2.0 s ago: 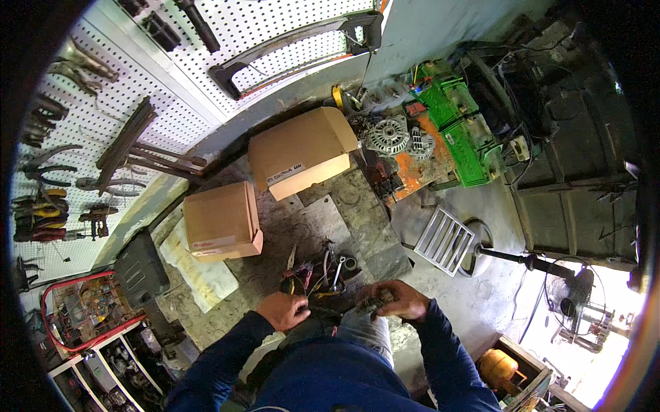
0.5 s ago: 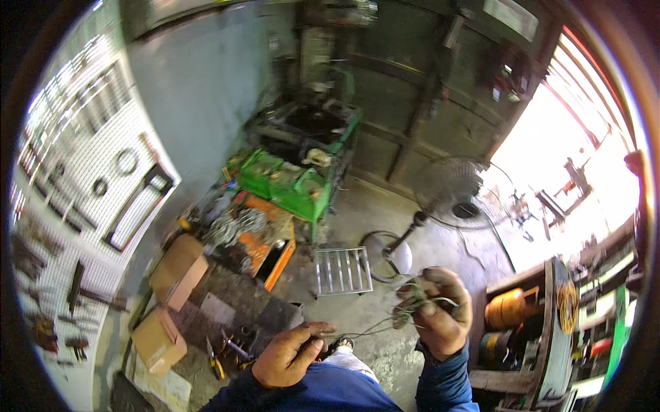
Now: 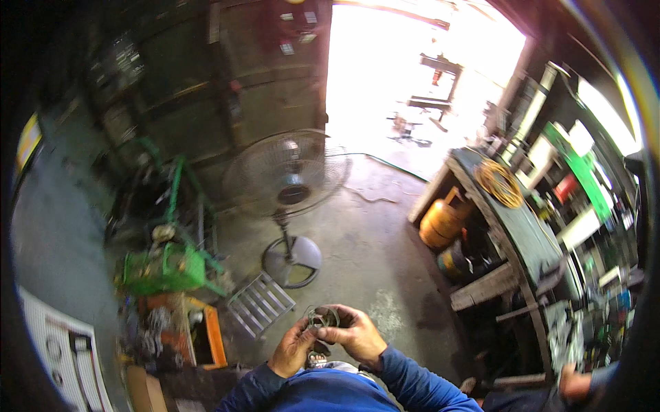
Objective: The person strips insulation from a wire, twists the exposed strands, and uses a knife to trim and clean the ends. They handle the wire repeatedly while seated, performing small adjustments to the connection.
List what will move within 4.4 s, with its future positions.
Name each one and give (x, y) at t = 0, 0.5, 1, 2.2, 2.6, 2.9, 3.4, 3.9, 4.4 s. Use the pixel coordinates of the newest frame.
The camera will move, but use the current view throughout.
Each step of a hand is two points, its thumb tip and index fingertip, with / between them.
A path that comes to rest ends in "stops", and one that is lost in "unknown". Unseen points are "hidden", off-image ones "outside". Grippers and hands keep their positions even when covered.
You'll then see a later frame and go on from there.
green wire test lead with red clips: (317, 321) (392, 295) (428, 271) (507, 315) (507, 329) (503, 323) (495, 323) (508, 323) (501, 321)
left hand: (315, 330)/(323, 321) (386, 300)/(395, 295) (426, 265)/(434, 261) (518, 291)/(506, 319) (510, 323)/(501, 329) (503, 320)/(506, 317) (500, 318)/(497, 319) (507, 303)/(511, 305) (496, 318)/(505, 316)
right hand: (320, 328)/(317, 312) (392, 304)/(398, 292) (424, 292)/(423, 288) (502, 326)/(498, 326) (500, 338)/(497, 338) (502, 337)/(500, 340) (493, 331)/(489, 333) (503, 333)/(502, 331) (499, 331)/(503, 332)

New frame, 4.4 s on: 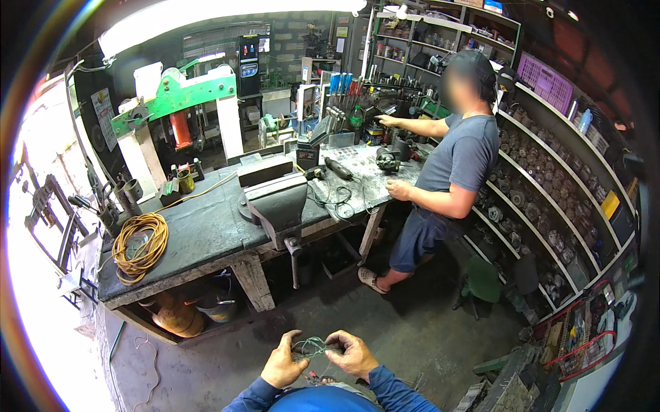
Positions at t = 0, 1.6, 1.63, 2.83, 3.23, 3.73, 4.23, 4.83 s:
green wire test lead with red clips: (311, 347) (313, 351) (311, 351) (303, 349) (318, 337) (307, 332) (310, 315) (336, 331)
left hand: (307, 356)/(304, 337) (305, 352)/(309, 352) (301, 349)/(305, 349) (278, 334)/(282, 336) (283, 352)/(281, 337) (252, 339)/(257, 340) (214, 325)/(210, 324) (288, 345)/(293, 340)
right hand: (324, 352)/(325, 342) (320, 355)/(332, 359) (320, 356)/(330, 360) (331, 349)/(330, 342) (357, 326)/(353, 326) (359, 332)/(359, 326) (409, 299)/(410, 299) (392, 306)/(384, 302)

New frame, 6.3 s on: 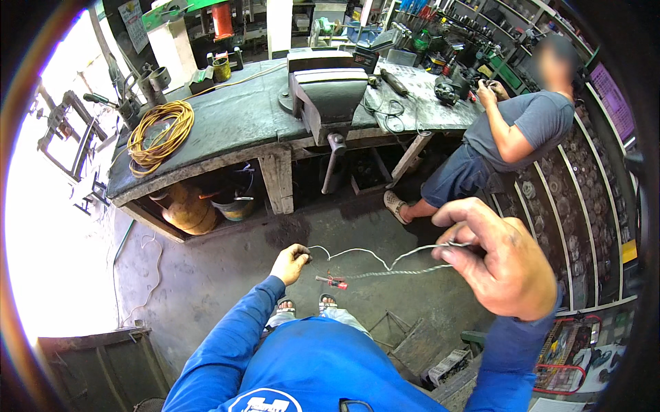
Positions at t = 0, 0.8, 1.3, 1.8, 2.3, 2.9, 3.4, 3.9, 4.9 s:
green wire test lead with red clips: (387, 266) (479, 196) (477, 172) (468, 183) (422, 199) (373, 263) (333, 242) (370, 259) (357, 250)
left hand: (306, 256)/(308, 253) (355, 257)/(358, 251) (343, 252)/(354, 242) (321, 251)/(318, 234) (281, 235)/(272, 223) (264, 255)/(261, 248) (309, 272)/(314, 264) (359, 277)/(366, 261) (346, 255)/(346, 251)

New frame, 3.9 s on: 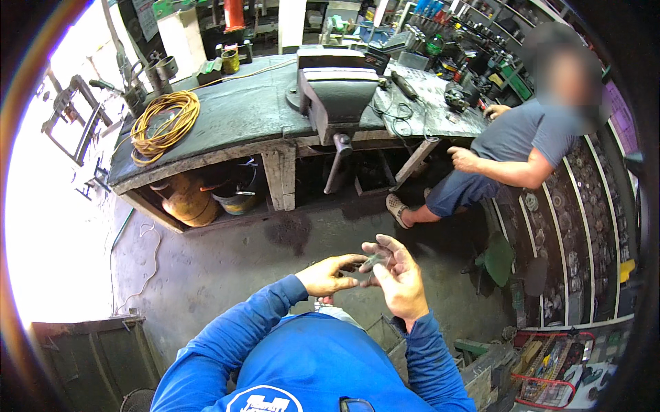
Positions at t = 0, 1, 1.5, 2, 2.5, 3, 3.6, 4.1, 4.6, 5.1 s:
green wire test lead with red clips: (369, 265) (356, 255) (353, 257) (350, 262) (359, 268) (347, 263) (351, 250) stops
left hand: (357, 282)/(365, 266) (345, 259)/(346, 255) (347, 260)/(348, 257) (342, 264)/(343, 268) (350, 278)/(350, 274) (338, 266)/(340, 262) (343, 256)/(340, 258) (336, 255)/(343, 245) (340, 259)/(343, 249) (345, 258)/(343, 257)
right hand: (377, 264)/(379, 238) (361, 265)/(358, 265) (351, 267)/(348, 267) (355, 257)/(354, 257) (372, 255)/(371, 265) (368, 256)/(356, 249) (355, 267)/(354, 268) (364, 257)/(362, 260) (356, 262)/(356, 263) (348, 266)/(349, 254)

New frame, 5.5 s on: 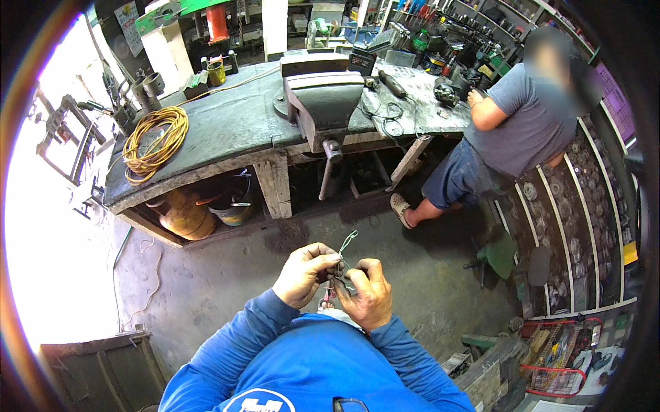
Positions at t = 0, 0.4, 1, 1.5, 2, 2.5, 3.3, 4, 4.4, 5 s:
green wire test lead with red clips: (341, 257) (352, 259) (363, 265) (330, 304) (326, 327) (323, 347) (356, 346) (361, 338) stops
left hand: (335, 256)/(336, 256) (348, 266)/(348, 263) (358, 265)/(358, 263) (327, 310)/(325, 308) (321, 330)/(320, 329) (322, 351)/(320, 349) (351, 349)/(350, 348) (360, 343)/(359, 340) (364, 341)/(364, 339) (360, 344)/(358, 341)
right hand: (340, 281)/(350, 275) (353, 277)/(355, 280) (365, 281)/(365, 285) (335, 315)/(336, 313) (336, 337)/(333, 333) (331, 355)/(330, 350) (365, 347)/(360, 346) (368, 336)/(361, 335) stops

